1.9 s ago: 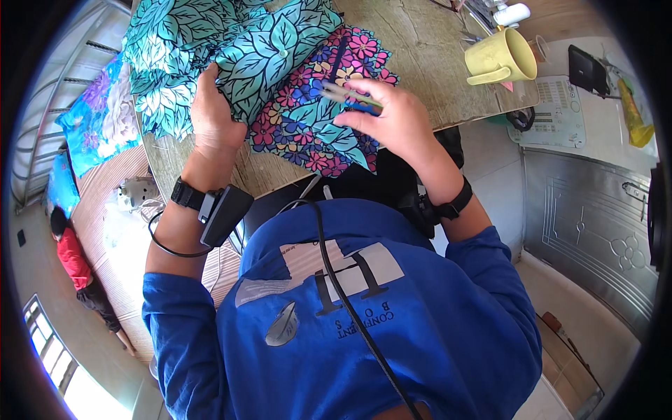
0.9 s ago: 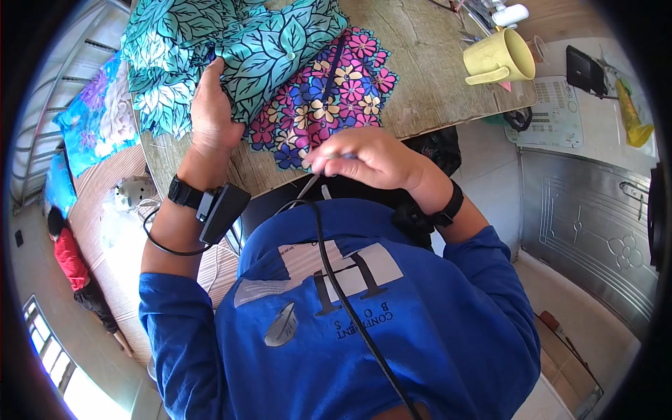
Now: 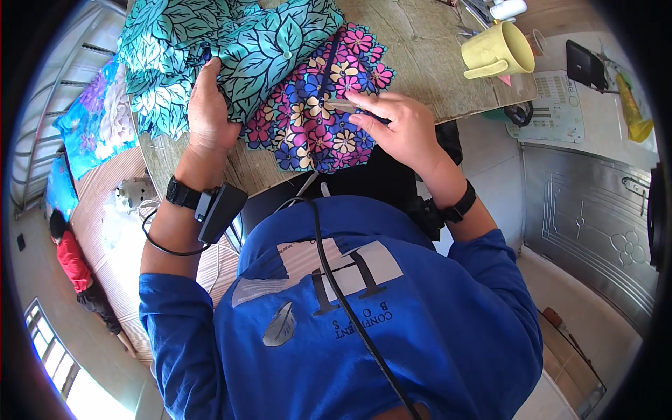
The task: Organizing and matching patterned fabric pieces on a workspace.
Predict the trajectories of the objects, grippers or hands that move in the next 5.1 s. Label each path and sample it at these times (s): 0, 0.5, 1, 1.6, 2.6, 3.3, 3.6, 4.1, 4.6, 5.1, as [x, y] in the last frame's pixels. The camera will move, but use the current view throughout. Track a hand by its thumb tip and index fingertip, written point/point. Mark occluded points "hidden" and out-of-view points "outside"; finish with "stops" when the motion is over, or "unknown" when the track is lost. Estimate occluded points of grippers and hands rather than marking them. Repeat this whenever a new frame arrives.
blue and green thread snips: [349, 106] [347, 108] [348, 106] [345, 105] [344, 104] [348, 105] [346, 105] [347, 105] [359, 101] [319, 152]
bunch of teal leaf and floral fabric pieces: [275, 55] [280, 53] [297, 52] [316, 55] [316, 55] [317, 56] [316, 55] stops
left hand: [211, 63]/[232, 58] [222, 60]/[232, 57] [294, 84]/[258, 41] [299, 102]/[297, 65] [301, 103]/[297, 67] [300, 104]/[298, 67] [300, 103]/[297, 67] [301, 103]/[298, 67] [302, 103]/[297, 66] [285, 84]/[284, 59]
right hand: [350, 120]/[349, 97] [349, 120]/[343, 95] [348, 120]/[344, 97] [346, 119]/[342, 97] [344, 118]/[340, 97] [350, 117]/[342, 92] [348, 116]/[341, 92] [350, 118]/[342, 93] [346, 119]/[348, 87] [319, 171]/[320, 139]

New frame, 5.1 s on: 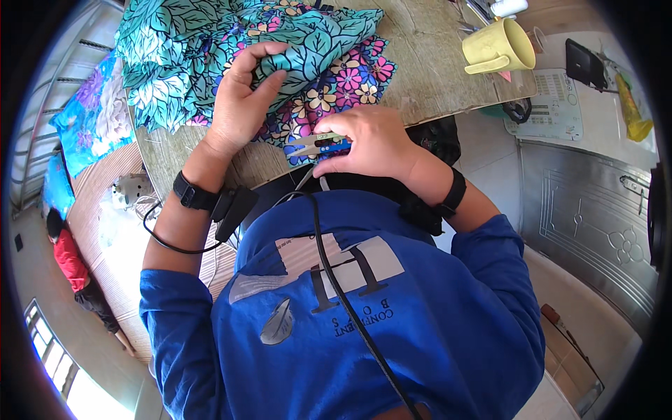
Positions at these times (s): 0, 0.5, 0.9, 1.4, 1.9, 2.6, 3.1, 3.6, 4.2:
blue and green thread snips: [319, 145] [313, 143] [299, 152] [304, 136] [291, 64] [389, 49] [403, 62] [388, 69] [403, 89]
bunch of teal leaf and floral fabric pieces: [313, 48] [314, 50] [314, 52] [315, 52] [307, 43] [281, 48] [197, 32] [96, 136] outside
left hand: [286, 76]/[285, 51] [277, 73]/[287, 51] [276, 71]/[288, 52] [280, 73]/[292, 54] [312, 113]/[304, 66] [249, 14]/[266, 19] [114, 25]/[132, 19] [42, 119]/[51, 105] unknown
right hand: [320, 165]/[320, 132] [309, 160]/[312, 129] [300, 173]/[291, 133] [318, 143]/[296, 120] [298, 68]/[270, 44] [377, 52]/[377, 32] [382, 60]/[382, 44] [372, 69]/[370, 52] [395, 91]/[391, 72]

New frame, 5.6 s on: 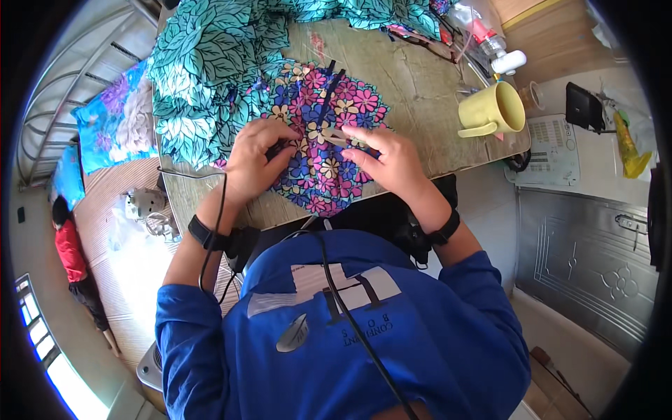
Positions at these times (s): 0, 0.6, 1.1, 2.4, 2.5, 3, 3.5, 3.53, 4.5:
blue and green thread snips: [350, 142] [346, 138] [347, 139] [445, 68] [446, 60] [419, 69] [342, 134] [334, 141] [432, 163]
pink-armed eyeglasses: [425, 42] [425, 42] [425, 42] [425, 42] [420, 45] [403, 57] [339, 120] [321, 127] [303, 179]
left hand: [287, 148]/[292, 136] [291, 156]/[312, 141] unknown
right hand: [343, 156]/[345, 130] [340, 149]/[342, 127] [344, 152]/[343, 130] [429, 72]/[441, 65] [434, 67]/[446, 60] [412, 76]/[414, 60] [318, 144]/[313, 135] [316, 148]/[311, 139] [388, 149]/[388, 137]

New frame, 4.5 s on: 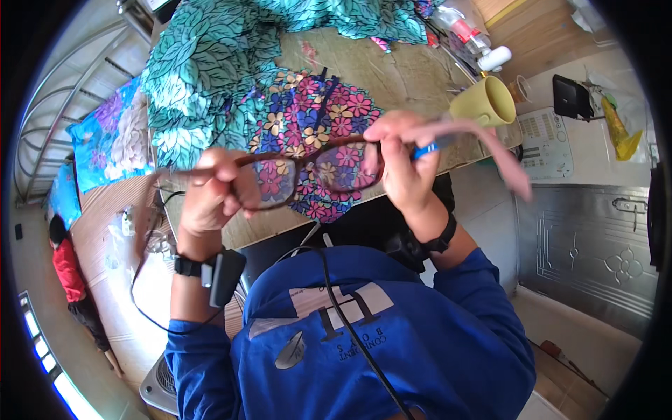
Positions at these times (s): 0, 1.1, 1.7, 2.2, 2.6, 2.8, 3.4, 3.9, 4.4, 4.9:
blue and green thread snips: [430, 148] hidden hidden hidden [374, 146] [348, 147] [335, 142] [337, 142] [354, 131] [370, 132]
left hand: [210, 180]/[230, 179] [100, 324]/[124, 362] [84, 300]/[115, 351] [109, 290]/[143, 343] [294, 172]/[292, 166] [308, 171]/[310, 153] [314, 182]/[322, 158] [315, 181]/[322, 157] [317, 188]/[323, 160] [329, 202]/[336, 188]
right hand: [386, 137]/[384, 127] [594, 355]/[570, 356] [608, 371]/[587, 364] [618, 341]/[591, 340] [365, 150]/[359, 124] [348, 158]/[348, 128] [337, 153]/[335, 127] [338, 151]/[336, 131] [348, 142]/[350, 116] [363, 145]/[368, 119]

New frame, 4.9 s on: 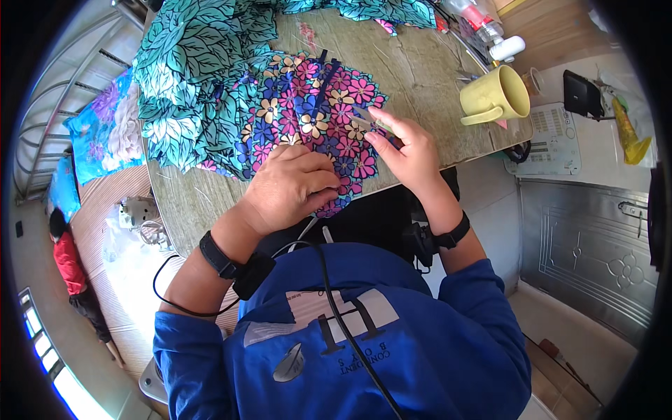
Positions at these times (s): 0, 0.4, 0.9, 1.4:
blue and green thread snips: [374, 123] [377, 124] [376, 123] [357, 132]
pink floral fabric piece with teal leaf reverse: [315, 128] [314, 132] [300, 126] [275, 119]
left hand: [328, 198]/[336, 183] [330, 199]/[337, 181] [255, 127]/[262, 130] [257, 127]/[237, 114]
right hand: [366, 136]/[372, 109] [370, 135]/[375, 109] [368, 136]/[374, 108] [340, 150]/[351, 114]

